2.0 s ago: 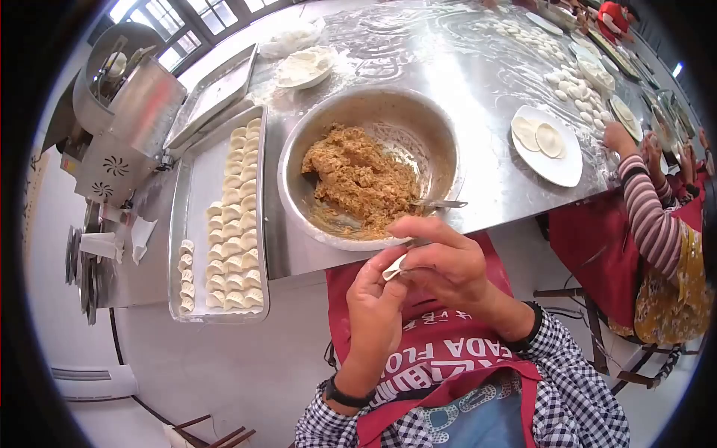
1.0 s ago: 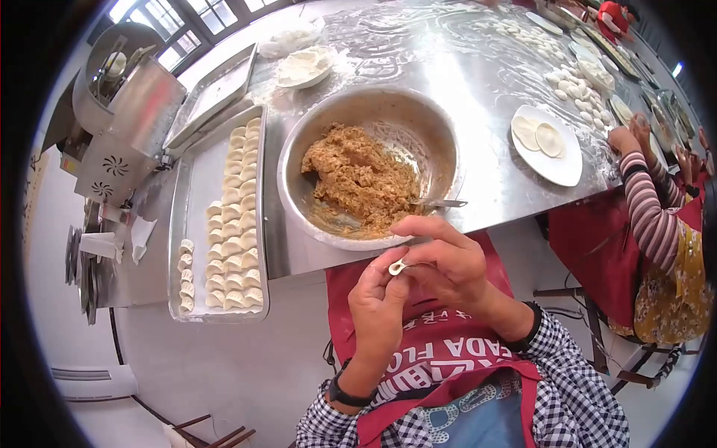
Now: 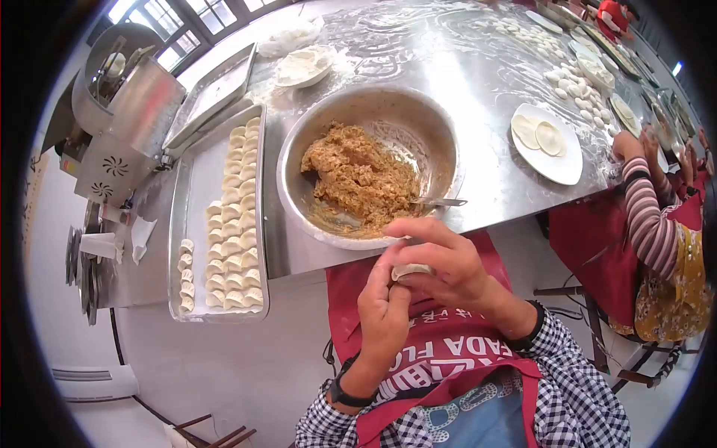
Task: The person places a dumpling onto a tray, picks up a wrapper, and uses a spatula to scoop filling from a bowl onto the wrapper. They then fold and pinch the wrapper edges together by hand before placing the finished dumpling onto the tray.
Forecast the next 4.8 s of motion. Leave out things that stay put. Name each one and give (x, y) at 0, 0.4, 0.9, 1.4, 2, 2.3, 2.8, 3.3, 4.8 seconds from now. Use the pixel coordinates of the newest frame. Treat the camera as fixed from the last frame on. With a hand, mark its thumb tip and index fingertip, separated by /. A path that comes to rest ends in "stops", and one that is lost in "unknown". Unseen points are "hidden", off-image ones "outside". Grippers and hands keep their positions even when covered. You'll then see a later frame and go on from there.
white folded dumpling: (410, 272) (412, 275) (418, 272) (421, 286) (421, 287) (421, 282) (418, 282) (416, 283) (400, 284)
left hand: (404, 280)/(394, 242) (400, 274)/(406, 246) (393, 270)/(411, 250) (383, 270)/(415, 255) (381, 270)/(414, 255) (381, 274)/(416, 258) (372, 277)/(410, 261) (375, 273)/(411, 255) (378, 265)/(407, 248)
right hand: (406, 273)/(406, 263) (411, 272)/(412, 262) (409, 274)/(404, 261) (415, 277)/(412, 270) (415, 281)/(414, 271) (414, 294)/(410, 275) (413, 297)/(406, 277) (408, 288)/(405, 277) (407, 290)/(409, 274)

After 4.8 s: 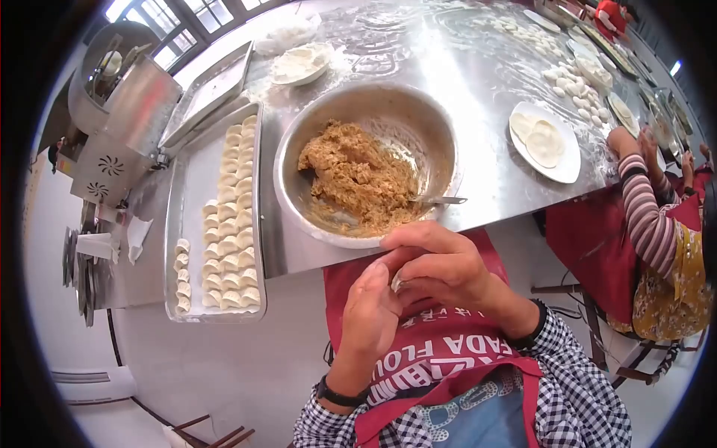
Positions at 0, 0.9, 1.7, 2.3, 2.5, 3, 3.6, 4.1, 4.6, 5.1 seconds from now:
white folded dumpling: (400, 283) (399, 271) (394, 265) (388, 270) (387, 270) (403, 268) (402, 283) (402, 283) (412, 278) (422, 272)
left hand: (377, 264)/(406, 247) (378, 253)/(400, 230) (359, 246)/(390, 225) (367, 242)/(397, 225) (365, 242)/(397, 223) (369, 248)/(402, 234) (367, 248)/(415, 240) (377, 247)/(419, 238) (397, 251)/(430, 238) (399, 253)/(431, 249)
right hand: (406, 289)/(409, 273) (401, 281)/(401, 265) (386, 269)/(383, 245) (394, 269)/(389, 247) (389, 274)/(391, 253) (401, 274)/(395, 258) (404, 281)/(401, 269) (408, 287)/(408, 273) (414, 284)/(414, 275) (415, 277)/(415, 268)

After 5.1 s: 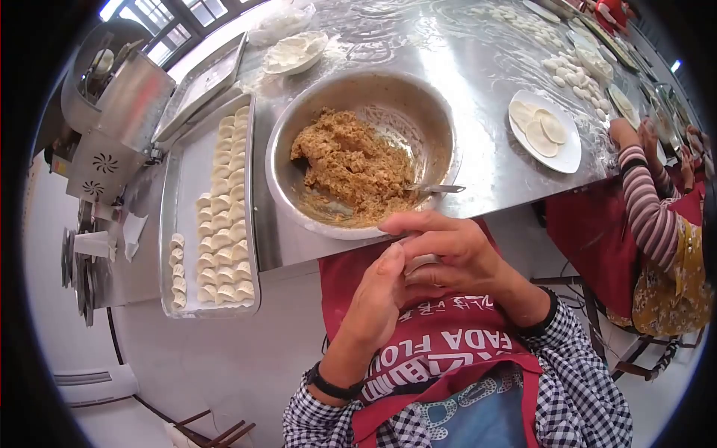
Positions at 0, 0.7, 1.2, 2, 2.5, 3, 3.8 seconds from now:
white folded dumpling: (419, 264) (418, 268) (419, 266) (404, 250) (399, 245) (396, 246) (404, 278)
left hand: (394, 245)/(428, 240) (395, 248)/(435, 235) (376, 236)/(425, 224) (364, 229)/(400, 208) (356, 225)/(395, 208) (359, 228)/(396, 208) (370, 245)/(412, 232)
right hand: (411, 270)/(412, 260) (419, 284)/(416, 270) (411, 280)/(413, 262) (394, 253)/(395, 230) (392, 248)/(391, 221) (391, 254)/(392, 222) (419, 276)/(412, 264)

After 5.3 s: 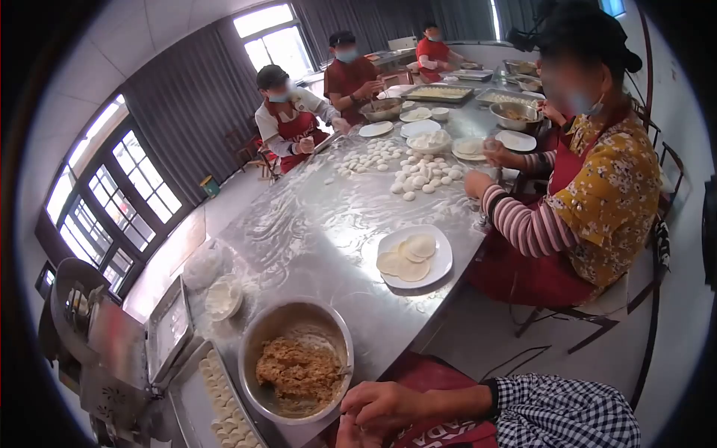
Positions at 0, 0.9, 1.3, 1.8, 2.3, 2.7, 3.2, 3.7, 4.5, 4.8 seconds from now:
white folded dumpling: hidden hidden hidden hidden hidden hidden (356, 418) (351, 428) (329, 422) (329, 429)
left hand: (344, 419)/(362, 403) (346, 419)/(361, 405) (345, 419)/(365, 404) (344, 416)/(360, 401) (350, 419)/(368, 407) (347, 417)/(365, 402) (357, 420)/(359, 400) (342, 424)/(346, 409) (305, 423)/(320, 406) (304, 424)/(315, 405)
right hand: (364, 424)/(359, 418) (368, 425)/(365, 419) (364, 423)/(365, 416) (359, 422)/(360, 414) (366, 424)/(366, 418) (369, 421)/(363, 419) (362, 416)/(358, 411) (355, 428)/(347, 422) (335, 433)/(312, 412) (328, 430)/(316, 418)

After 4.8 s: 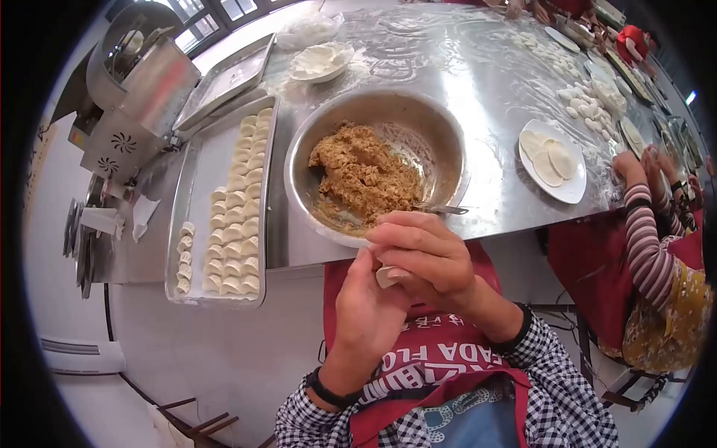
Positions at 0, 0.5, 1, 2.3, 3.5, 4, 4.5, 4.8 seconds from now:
white folded dumpling: (389, 276) (391, 271) (409, 269) hidden (417, 287) (424, 275) (417, 294) (411, 290)
left hand: (357, 248)/(392, 232) (364, 248)/(400, 233) (374, 254)/(411, 238) (398, 265)/(435, 261) (393, 254)/(436, 253) (384, 246)/(429, 236) (357, 268)/(415, 255) (348, 260)/(405, 251)
right hand: (387, 278)/(387, 251) (396, 267)/(391, 246) (407, 288)/(407, 238) (412, 306)/(411, 289) (427, 307)/(415, 287) (414, 280)/(412, 262) (397, 307)/(401, 267) (398, 308)/(402, 266)

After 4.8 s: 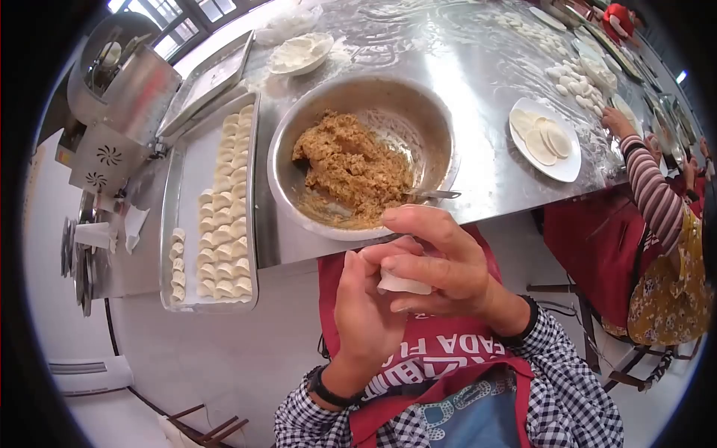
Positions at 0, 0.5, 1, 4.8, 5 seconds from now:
white folded dumpling: (403, 282) (323, 257) (170, 213) hidden hidden
left hand: (335, 254)/(395, 241) (298, 247)/(321, 226) (167, 208)/(170, 201) (366, 250)/(378, 237) (363, 254)/(373, 240)
right hand: (391, 302)/(391, 258) (355, 285)/(350, 245) (372, 279)/(364, 271) (565, 135)/(560, 130) (565, 138)/(561, 132)

